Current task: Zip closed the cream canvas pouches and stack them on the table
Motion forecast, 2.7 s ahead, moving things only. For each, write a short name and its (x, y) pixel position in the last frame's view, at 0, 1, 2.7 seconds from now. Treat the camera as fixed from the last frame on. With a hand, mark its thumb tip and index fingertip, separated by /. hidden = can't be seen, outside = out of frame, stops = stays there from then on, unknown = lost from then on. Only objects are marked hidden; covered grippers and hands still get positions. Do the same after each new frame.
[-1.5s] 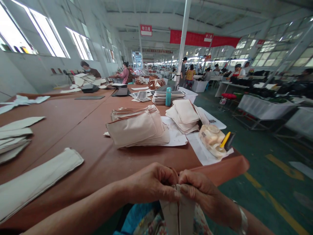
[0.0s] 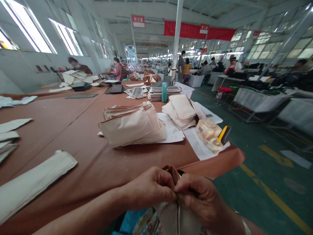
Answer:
cream canvas pouch with brown zipper: (177, 214) (181, 220) (175, 99)
left hand: (175, 198)/(172, 200) (185, 204)/(172, 214) (131, 112)/(129, 108)
right hand: (179, 195)/(177, 198) (185, 203)/(190, 212) (181, 115)/(182, 116)

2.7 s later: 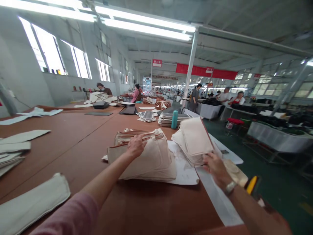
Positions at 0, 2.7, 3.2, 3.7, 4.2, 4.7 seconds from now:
cream canvas pouch with brown zipper: (134, 159) outside hidden hidden hidden outside
cream canvas pouch with brown zipper: hidden (130, 223) (126, 188) (148, 175) (150, 171) (150, 171)
left hand: (147, 141)/(145, 137) outside unknown
right hand: (202, 154)/(203, 155) (115, 212)/(118, 191) (118, 174)/(119, 167) (115, 178)/(109, 172) unknown

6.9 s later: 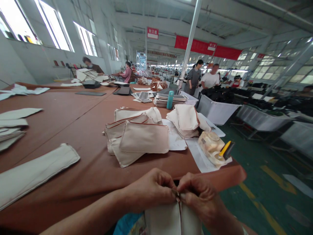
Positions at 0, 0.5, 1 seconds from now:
cream canvas pouch with brown zipper: (174, 217) (171, 224) (179, 220)
left hand: (177, 197)/(175, 201) (183, 202)/(176, 208) (180, 202)/(178, 208)
right hand: (182, 195)/(180, 197) (187, 206)/(186, 203) (188, 192)/(189, 206)

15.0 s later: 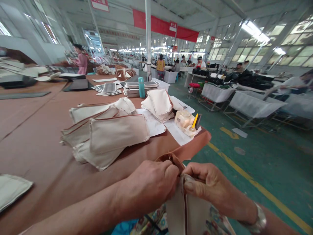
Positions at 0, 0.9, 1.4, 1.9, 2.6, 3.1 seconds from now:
cream canvas pouch with brown zipper: (186, 209) (165, 197) (180, 214) (183, 190) (182, 184) (177, 183)
left hand: (175, 180)/(172, 186) (158, 161)/(156, 170) (165, 177)/(165, 183) (176, 158)/(173, 168) (174, 166)/(176, 170) (172, 152)/(171, 168)
right hand: (185, 186)/(183, 189) (165, 181)/(168, 180) (172, 186)/(178, 191) (179, 169)/(183, 174) (176, 164)/(179, 164) (181, 168)/(177, 171)

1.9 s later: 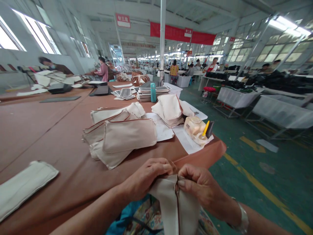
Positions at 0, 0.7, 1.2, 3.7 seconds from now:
cream canvas pouch with brown zipper: (178, 206) (178, 198) (173, 196) hidden
left hand: (174, 169)/(171, 179) (172, 176)/(174, 181) (171, 162)/(168, 179) (134, 124)/(132, 119)
right hand: (177, 181)/(181, 187) (175, 175)/(178, 175) (180, 180)/(175, 183) unknown

